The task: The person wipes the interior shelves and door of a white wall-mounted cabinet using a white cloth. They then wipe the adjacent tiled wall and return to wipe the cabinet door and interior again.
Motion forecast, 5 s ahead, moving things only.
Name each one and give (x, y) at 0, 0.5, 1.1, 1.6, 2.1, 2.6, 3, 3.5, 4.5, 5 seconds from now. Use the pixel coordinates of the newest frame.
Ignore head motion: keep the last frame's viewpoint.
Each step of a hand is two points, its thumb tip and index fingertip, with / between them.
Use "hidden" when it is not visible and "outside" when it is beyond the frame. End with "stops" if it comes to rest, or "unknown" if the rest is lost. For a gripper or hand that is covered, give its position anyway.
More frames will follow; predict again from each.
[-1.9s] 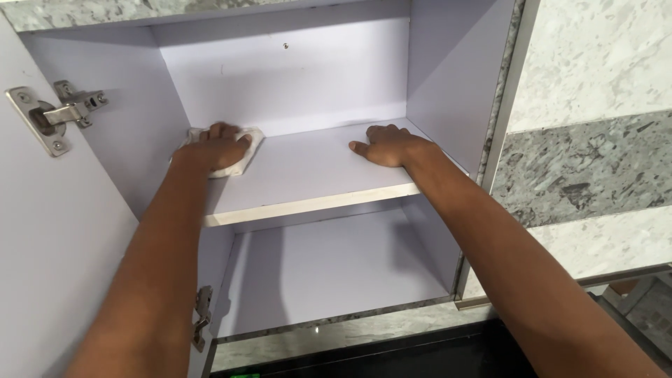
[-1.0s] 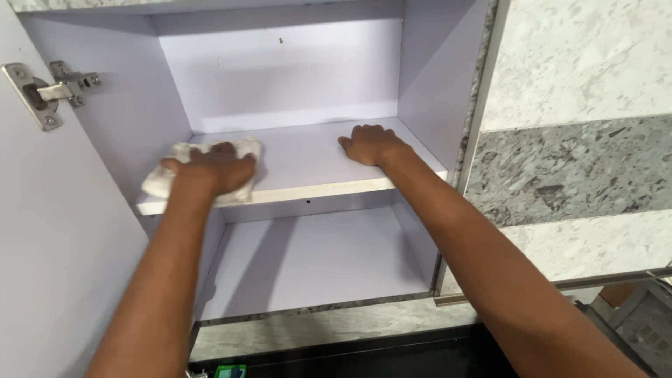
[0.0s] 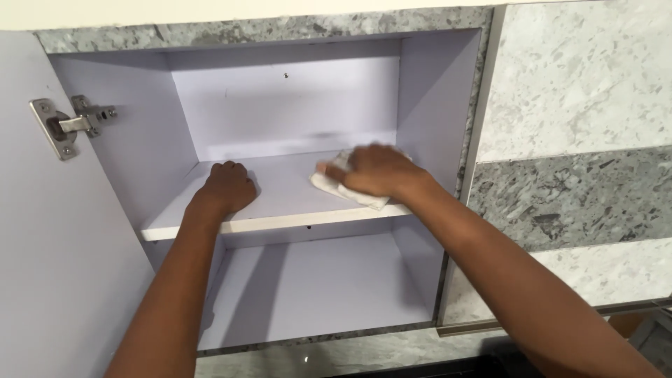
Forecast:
white cloth: (357, 180) (371, 150) (348, 155) (363, 157) (388, 160) (391, 163) (375, 137) (375, 163) (332, 163) (265, 175)
left hand: (246, 182)/(240, 177) (258, 178)/(250, 170) (264, 176)/(255, 166) (266, 175)/(258, 166) (266, 176)/(257, 168) (265, 177)/(256, 168) (264, 175)/(255, 166) (252, 170)/(249, 179) (270, 201)/(245, 176) (275, 207)/(243, 191)
right hand: (323, 176)/(363, 178) (343, 168)/(352, 153) (323, 175)/(321, 156) (336, 172)/(338, 159) (369, 171)/(373, 157) (384, 176)/(383, 160) (354, 154)/(369, 143) (365, 179)/(369, 163) (359, 189)/(334, 165) (269, 199)/(263, 175)

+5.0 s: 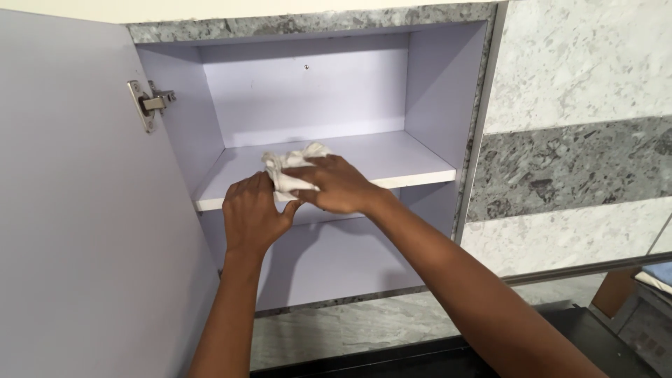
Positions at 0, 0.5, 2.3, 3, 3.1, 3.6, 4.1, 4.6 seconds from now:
white cloth: (293, 170) (305, 165) (322, 156) (606, 82) (657, 98) (523, 118) (411, 143) (411, 135)
marble-patterned cabinet door with gray stripe: (97, 200) (97, 200) hidden (402, 219) (394, 212) (367, 185) (340, 168) (332, 167)
left hand: (303, 199)/(273, 185) (269, 190)/(271, 173) unknown
right hand: (298, 191)/(290, 171) (311, 187)/(302, 170) (345, 176)/(316, 161) (583, 93)/(575, 89) (627, 108)/(627, 99) (489, 167)/(471, 138) (409, 188)/(380, 159) (391, 177)/(380, 134)

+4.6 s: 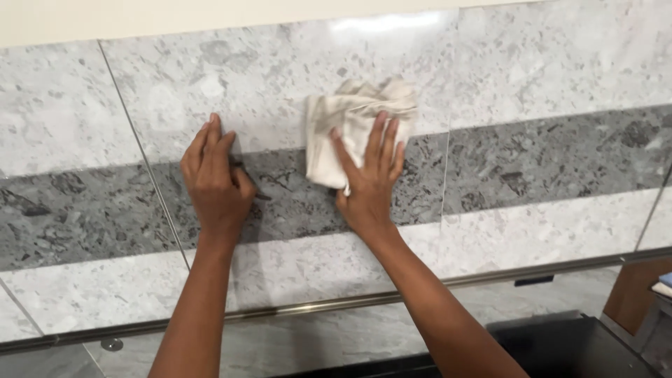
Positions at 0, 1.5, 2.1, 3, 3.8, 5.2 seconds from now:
white cloth: (358, 132) (201, 104) (166, 100) (191, 97) (221, 77) (340, 69)
left hand: (226, 165)/(231, 135) (124, 93)/(97, 52) (121, 92)/(98, 52) (109, 96)/(91, 53) (110, 98)/(89, 56) (238, 119)/(242, 82)
right hand: (348, 169)/(328, 130) (206, 156)/(171, 110) (188, 150)/(139, 104) (196, 157)/(171, 99) (210, 139)/(197, 87) (319, 122)/(320, 81)

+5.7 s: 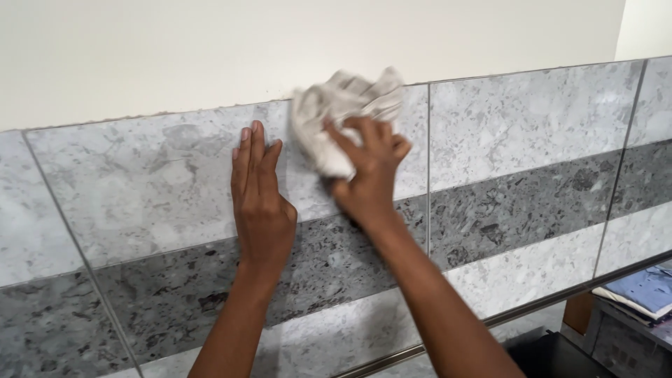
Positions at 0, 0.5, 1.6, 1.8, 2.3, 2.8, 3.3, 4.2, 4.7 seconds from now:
white cloth: (344, 120) (377, 131) (398, 152) (381, 114) (360, 164) (290, 227) (213, 269) (160, 306) (167, 323)
left hand: (262, 185)/(275, 141) (269, 182)/(285, 144) (270, 188)/(283, 146) (270, 189)/(284, 147) (259, 202)/(252, 167) (183, 265)/(160, 229) (147, 289)/(121, 259) (107, 322)/(75, 301) (98, 322)/(76, 299)
right hand: (332, 176)/(330, 133) (365, 173)/(366, 136) (377, 188)/(382, 157) (358, 163)/(362, 129) (337, 211)/(342, 172) (276, 264)/(274, 234) (212, 298)/(191, 266) (154, 354)/(132, 320) (166, 368)/(151, 330)

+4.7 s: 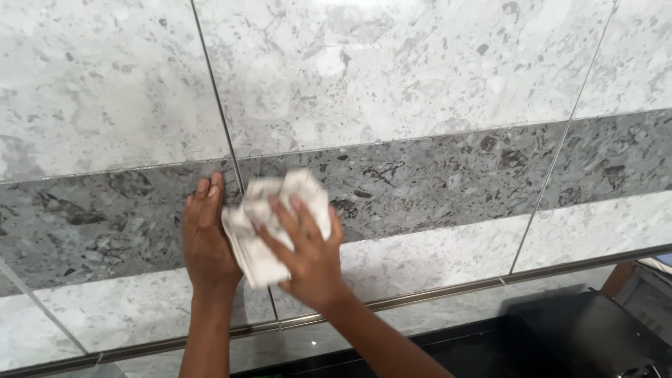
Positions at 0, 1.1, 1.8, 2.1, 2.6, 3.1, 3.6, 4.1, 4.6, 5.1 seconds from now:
white cloth: (276, 226) (371, 239) (473, 170) (510, 183) (547, 167) (531, 173) (470, 200) (438, 212) (367, 232) (324, 277)
left hand: (227, 214)/(217, 190) (293, 244)/(287, 214) (393, 226)/(388, 192) (403, 223)/(397, 189) (409, 225)/(400, 190) (411, 228)/(402, 193) (395, 229)/(400, 194) (390, 226)/(398, 197) (322, 230)/(328, 206) (262, 249)/(266, 234)
right hand: (274, 263)/(265, 229) (348, 261)/(358, 232) (445, 196)/(452, 173) (472, 209)/(482, 185) (508, 192)/(519, 173) (492, 200)/(506, 174) (446, 229)/(452, 203) (413, 241)/(418, 212) (350, 263)/(351, 229) (316, 303)/(310, 271)

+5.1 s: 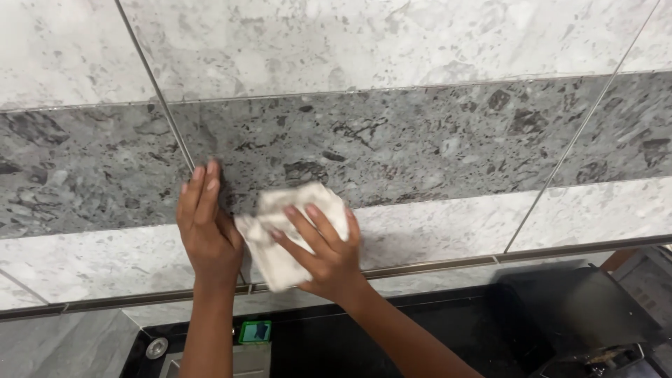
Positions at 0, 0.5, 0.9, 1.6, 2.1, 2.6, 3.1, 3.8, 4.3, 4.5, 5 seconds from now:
white cloth: (292, 234) (279, 263) (271, 279) (294, 264) (352, 247) (389, 243) (457, 235) (559, 196) (661, 121) (639, 121) outside
left hand: (220, 200)/(220, 184) (221, 243)/(217, 231) (217, 247)/(212, 237) (226, 255)/(219, 236) (290, 252)/(291, 235) (335, 245)/(342, 225) (388, 246)/(401, 227) (500, 208)/(517, 186) (592, 118)/(634, 81) (650, 38)/outside outside
right hand: (283, 260)/(276, 227) (264, 285)/(261, 259) (265, 288)/(257, 275) (283, 304)/(284, 269) (340, 294)/(335, 252) (383, 279)/(377, 246) (443, 282)/(448, 245) (523, 212)/(551, 201) (610, 149)/(655, 117) (595, 141)/(636, 104) (656, 73)/outside

